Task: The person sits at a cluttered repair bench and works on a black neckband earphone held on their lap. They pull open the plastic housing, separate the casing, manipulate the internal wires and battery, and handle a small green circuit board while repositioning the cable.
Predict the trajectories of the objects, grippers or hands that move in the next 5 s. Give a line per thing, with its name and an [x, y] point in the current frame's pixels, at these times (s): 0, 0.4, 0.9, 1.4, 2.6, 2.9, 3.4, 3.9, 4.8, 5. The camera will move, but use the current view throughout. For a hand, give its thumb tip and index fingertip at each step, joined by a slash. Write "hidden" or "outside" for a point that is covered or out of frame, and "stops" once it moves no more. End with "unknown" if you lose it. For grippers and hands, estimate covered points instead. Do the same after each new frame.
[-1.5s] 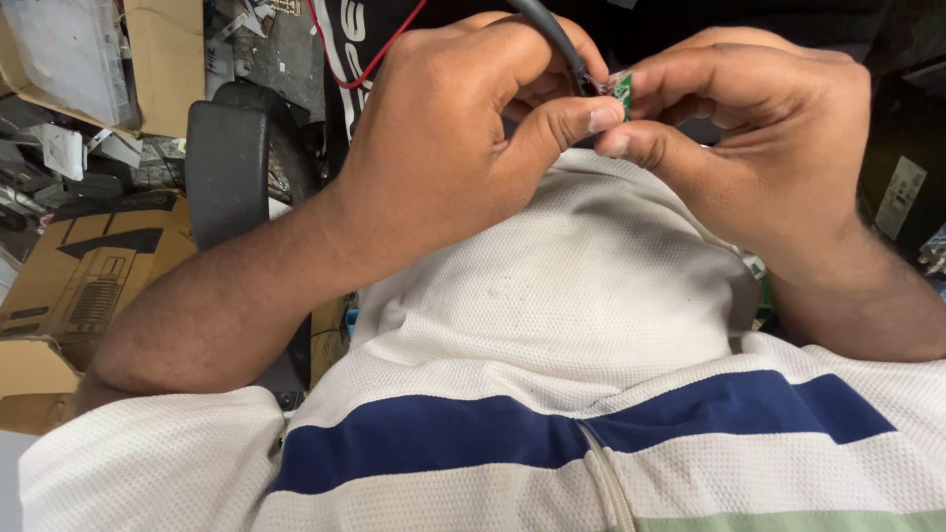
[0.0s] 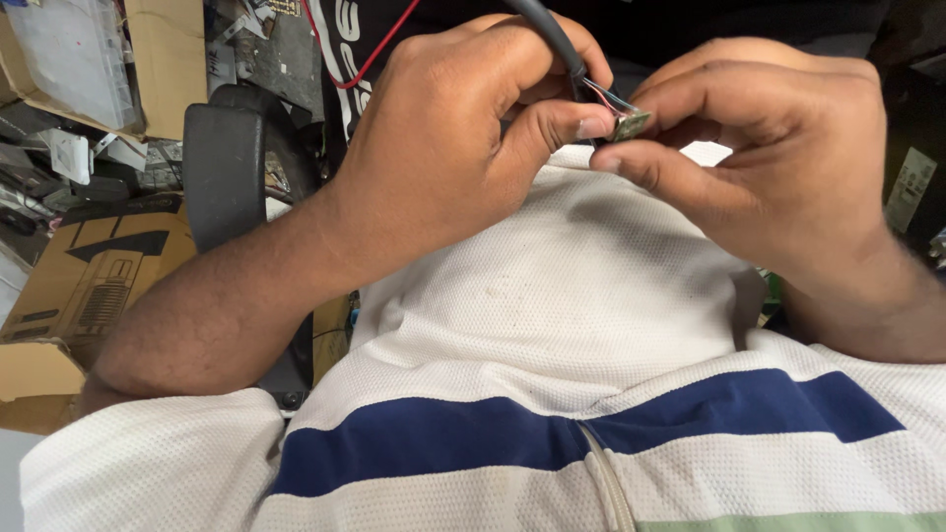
black neckband earphone: [569, 59] [580, 70] [577, 72] [571, 60] [522, 140] [515, 142] [507, 145] [509, 119] [509, 69] [504, 57]
small green circuit board: [631, 124] [639, 125] [634, 111] [627, 116] [599, 194] [596, 190] [591, 192] [606, 155] [631, 136] [604, 130]
left hand: [611, 119]/[585, 87] [613, 135]/[584, 106] [614, 123]/[614, 104] [594, 118]/[605, 85] [579, 165]/[593, 125] [568, 160]/[581, 120] [565, 162]/[578, 124] [576, 120]/[582, 77] [572, 76]/[581, 29] [564, 69]/[568, 24]
right hand: [606, 150]/[625, 122] [613, 154]/[631, 132] [621, 150]/[611, 127] [622, 152]/[631, 111] [655, 194]/[671, 226] [639, 195]/[695, 238] [594, 180]/[696, 250] [647, 152]/[715, 191] [644, 154]/[773, 98] [634, 158]/[720, 87]

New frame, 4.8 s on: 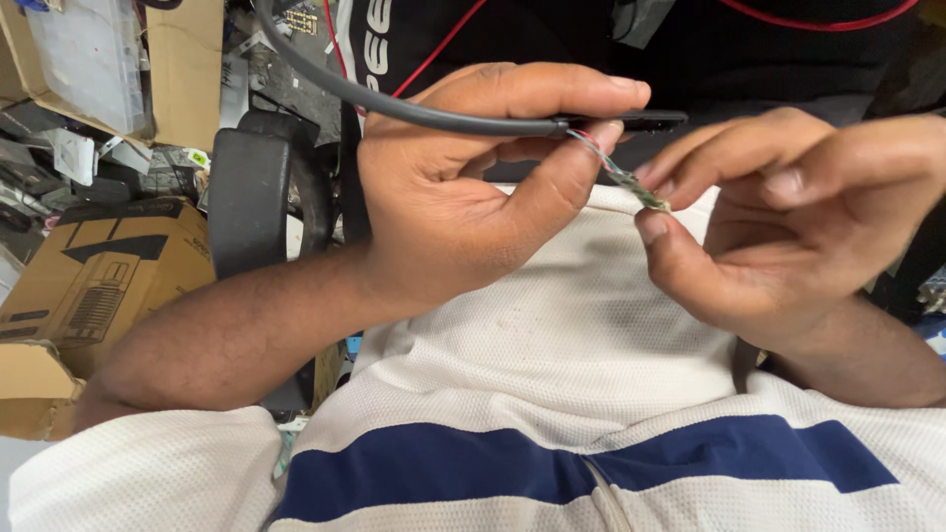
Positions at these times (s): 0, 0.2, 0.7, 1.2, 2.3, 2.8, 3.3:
black neckband earphone: [532, 127] [528, 115] [534, 120] [536, 111] [551, 64] [558, 59] [542, 28]
small green circuit board: [640, 191] [614, 182] [618, 154] [618, 151] [677, 124] [689, 118] [671, 23]
left hand: [591, 138]/[603, 98] [584, 131]/[591, 92] [590, 139]/[598, 96] [589, 137]/[598, 87] [610, 100]/[615, 51] [612, 100]/[628, 55] [583, 52]/[613, 13]
right hand: [650, 207]/[775, 170] [642, 210]/[726, 154] [659, 148]/[686, 122] [656, 145]/[683, 108] [702, 130]/[733, 127] [715, 129]/[749, 150] [711, 38]/[738, 20]

